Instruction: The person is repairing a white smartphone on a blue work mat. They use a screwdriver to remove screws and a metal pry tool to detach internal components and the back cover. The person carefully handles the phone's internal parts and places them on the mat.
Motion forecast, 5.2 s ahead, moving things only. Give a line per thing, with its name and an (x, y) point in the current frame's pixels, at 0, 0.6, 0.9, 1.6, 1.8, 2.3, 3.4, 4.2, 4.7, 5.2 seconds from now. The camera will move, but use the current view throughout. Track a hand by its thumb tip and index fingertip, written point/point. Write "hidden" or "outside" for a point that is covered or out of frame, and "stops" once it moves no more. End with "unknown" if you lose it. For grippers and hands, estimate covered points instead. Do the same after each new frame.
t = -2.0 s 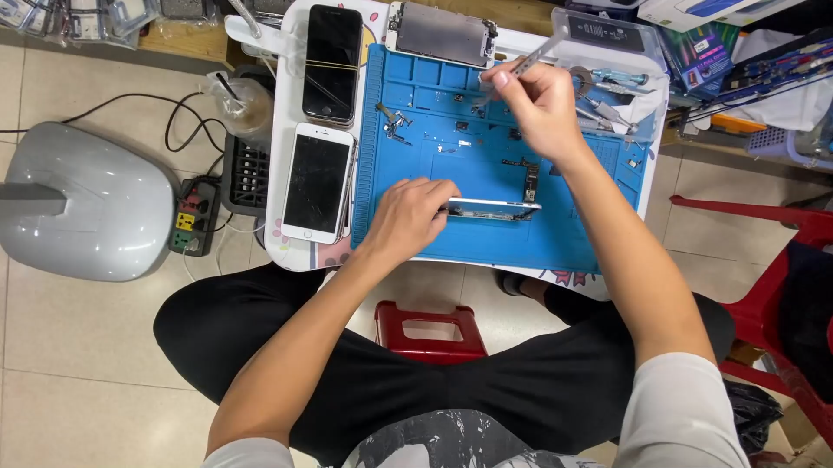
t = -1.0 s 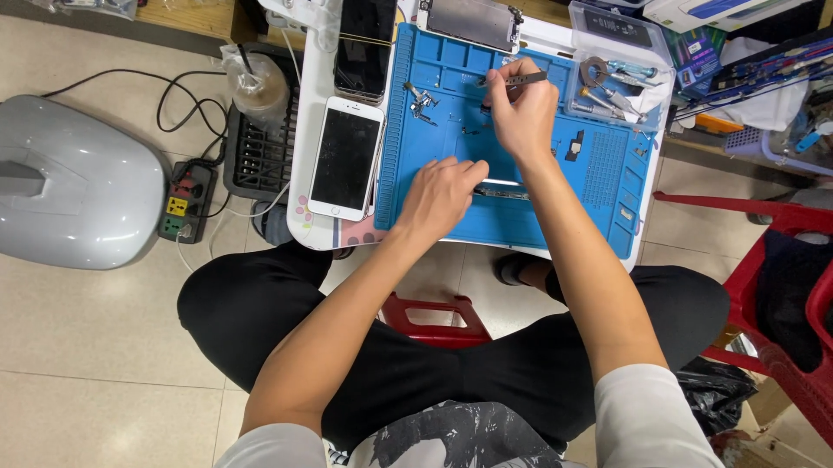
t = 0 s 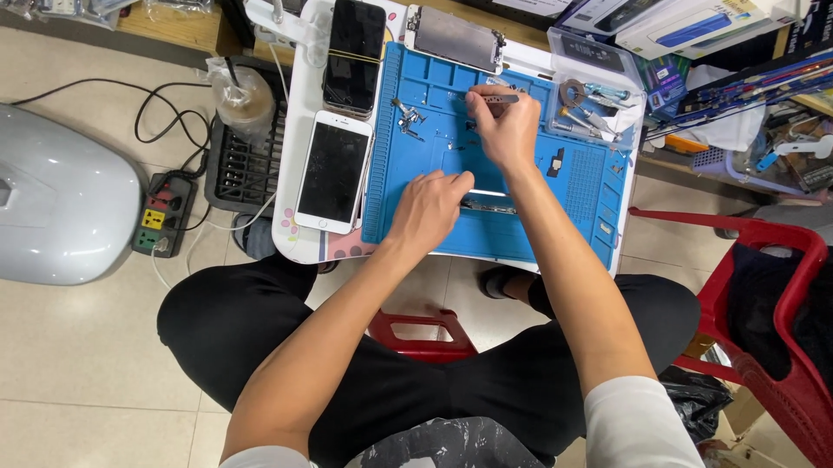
silver phone back housing: (484, 200) (485, 201) (484, 200) (497, 201) (499, 201) (502, 204) (509, 210) stops
metal tweezers: (496, 99) (495, 98) (494, 98) (565, 160) (580, 199) (570, 208) (564, 209) (567, 217) (562, 216) (560, 216)
tiny metal bracket: hidden hidden hidden (514, 143) (529, 179) (525, 192) (513, 205) (520, 196) stops
left hand: (444, 192)/(455, 196) (443, 191)/(457, 194) (441, 191)/(456, 195) (451, 196)/(463, 198) (450, 204)/(468, 196) (487, 192)/(489, 180) (507, 201)/(518, 199) stops
right hand: (471, 92)/(468, 96) (470, 92)/(468, 96) (472, 92)/(467, 97) (534, 148)/(530, 139) (547, 185)/(546, 176) (540, 196)/(539, 189) (533, 202)/(527, 200) (536, 208)/(540, 202) (529, 206)/(532, 201) (528, 206)/(530, 201)

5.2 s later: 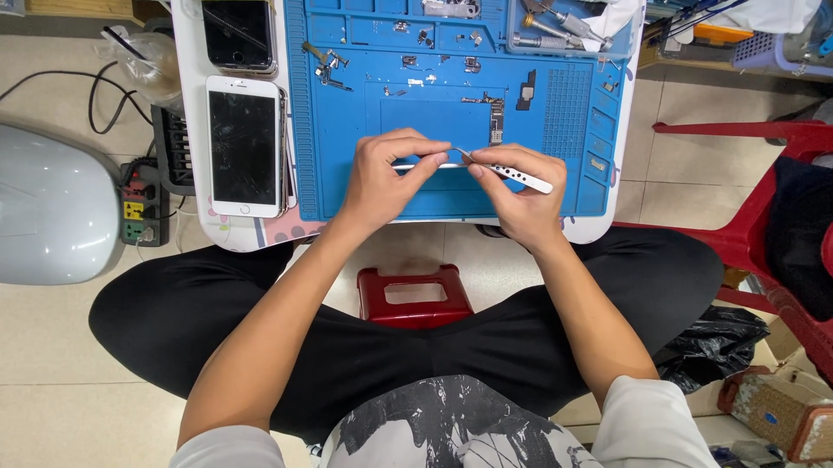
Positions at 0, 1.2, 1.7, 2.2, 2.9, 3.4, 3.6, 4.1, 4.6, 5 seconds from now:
silver phone back housing: (446, 165) (447, 160) (439, 161) (447, 155) stops
metal tweezers: (506, 170) (504, 163) (502, 163) (470, 194) (446, 177) (446, 178) (446, 177) (446, 179) (453, 186) (588, 160)
tiny metal bracket: (454, 148) (450, 148) (450, 145) (423, 186) (412, 167) (415, 167) (414, 166) (415, 167) hidden hidden
left hand: (443, 153)/(453, 147) (439, 154)/(448, 144) (390, 167)/(412, 159) (392, 162)/(406, 154) (392, 162)/(402, 148) (389, 158)/(405, 140) stops
right hand: (468, 161)/(467, 156) (468, 154)/(468, 151) (469, 151)/(470, 146) (440, 185)/(442, 186) (427, 167)/(424, 167) (426, 169)/(424, 169) (425, 170)/(424, 169) (427, 170)/(425, 170) (429, 177)/(430, 178) (561, 138)/(567, 124)

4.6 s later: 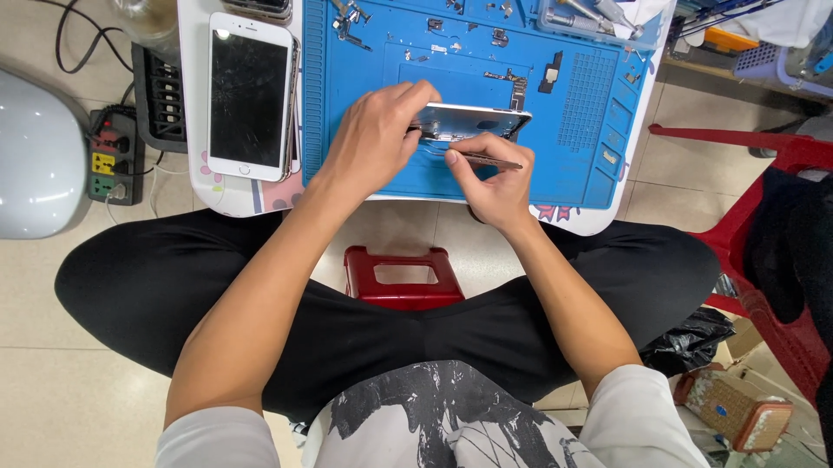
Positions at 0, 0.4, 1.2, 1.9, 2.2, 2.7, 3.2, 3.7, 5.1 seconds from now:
silver phone back housing: (467, 122) (468, 122) (465, 94) (463, 92) (462, 92) (464, 99) (449, 96) (429, 95) (432, 100)
metal tweezers: (483, 160) (633, 144) (607, 133) (582, 124) stops
silver precision screwdriver: hidden hidden hidden (618, 10) (605, 7) outside (484, 106) (444, 87) (442, 92)
left hand: (412, 128)/(429, 108) (410, 131)/(432, 107) (408, 112)/(427, 86) (409, 107)/(420, 76) (411, 109)/(419, 79) (410, 109)/(421, 87) (412, 112)/(422, 74) (410, 113)/(417, 75) (408, 114)/(418, 82)
right hand: (449, 150)/(449, 152) (593, 121)/(601, 107) (577, 160)/(590, 119) (642, 41)/(645, 26) (621, 9)/(631, 1) outside (484, 97)/(487, 108) (445, 78)/(452, 76) (440, 82)/(449, 85)

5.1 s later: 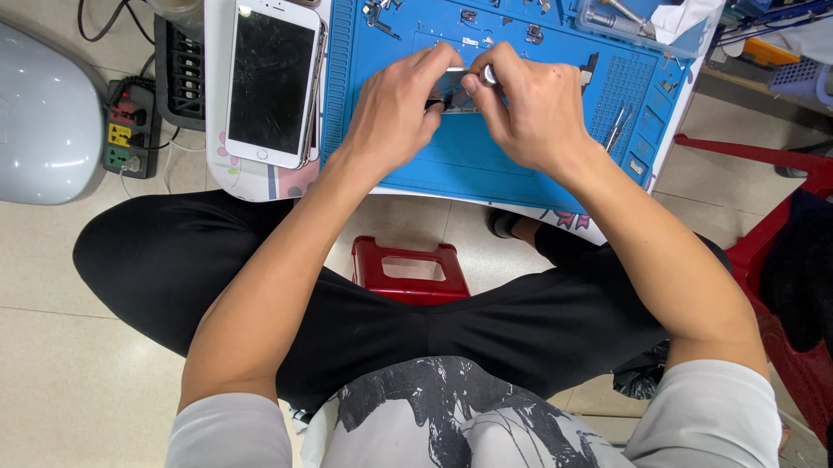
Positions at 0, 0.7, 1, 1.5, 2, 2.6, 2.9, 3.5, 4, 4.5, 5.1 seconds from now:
silver phone back housing: (462, 92) (453, 94) (449, 98) (447, 94) (448, 92) (456, 93) (453, 92) (452, 93) (448, 89) (448, 89) (445, 96)
silver precision screwdriver: (474, 85) (467, 86) (455, 89) stops
left hand: (435, 106)/(450, 72) (434, 102)/(450, 76) (434, 100)/(447, 62) (431, 104)/(446, 54) (436, 106)/(448, 27) (440, 107)/(440, 56) (440, 107)/(442, 59) (435, 108)/(439, 62) (435, 103)/(444, 21) (441, 104)/(445, 24) (432, 104)/(441, 55)
right hand: (472, 74)/(482, 78) (466, 75)/(481, 80) (461, 69)/(459, 73) (453, 67)/(469, 60) (448, 56)/(458, 54) (451, 51)/(450, 53) (466, 53)/(448, 56) (450, 54)/(449, 55) (456, 53)/(448, 53) (466, 51)/(452, 53) (458, 57)/(454, 58)

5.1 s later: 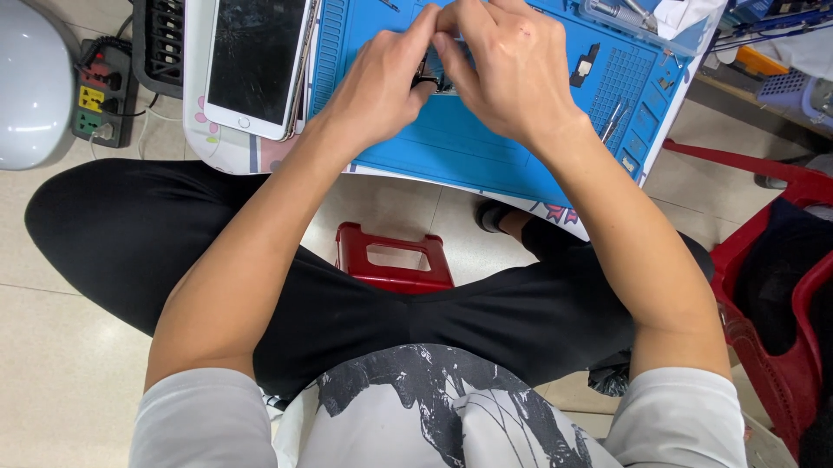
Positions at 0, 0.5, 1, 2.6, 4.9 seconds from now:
left hand: (429, 83)/(441, 30) (433, 87)/outside (433, 84)/(448, 0) (430, 84)/(441, 23) (430, 85)/(443, 31)

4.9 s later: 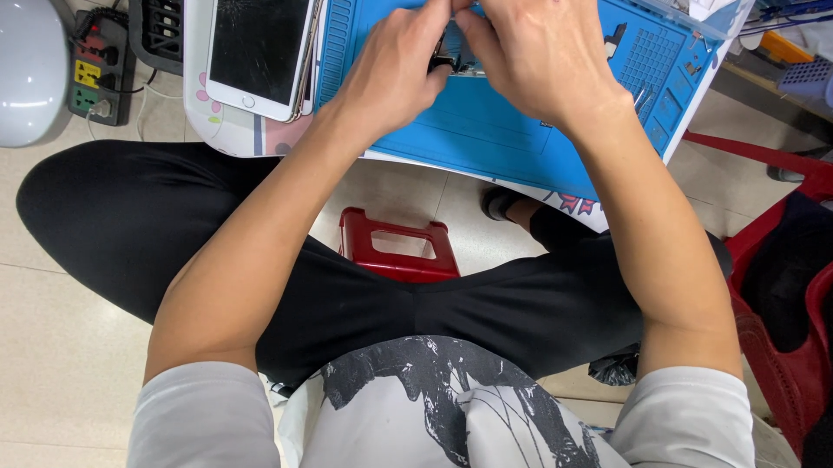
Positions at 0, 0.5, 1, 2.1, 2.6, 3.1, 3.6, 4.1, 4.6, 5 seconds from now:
silver phone back housing: (459, 52) (462, 48) (466, 50) (592, 86) (629, 103) (615, 98) (603, 100) (582, 112) (592, 107) (634, 131)
silver precision screwdriver: hidden hidden (472, 46) (547, 198) (583, 204) (587, 201) (537, 204) (517, 188) (522, 187) (537, 198)
left hand: (446, 66)/(462, 8) (450, 67)/outside (446, 67)/outside (520, 126)/(549, 58) (549, 137)/(598, 75) (543, 140)/(583, 80) (530, 130)/(557, 105) (516, 129)/(488, 128) (523, 123)/(496, 126) (548, 129)/(589, 95)

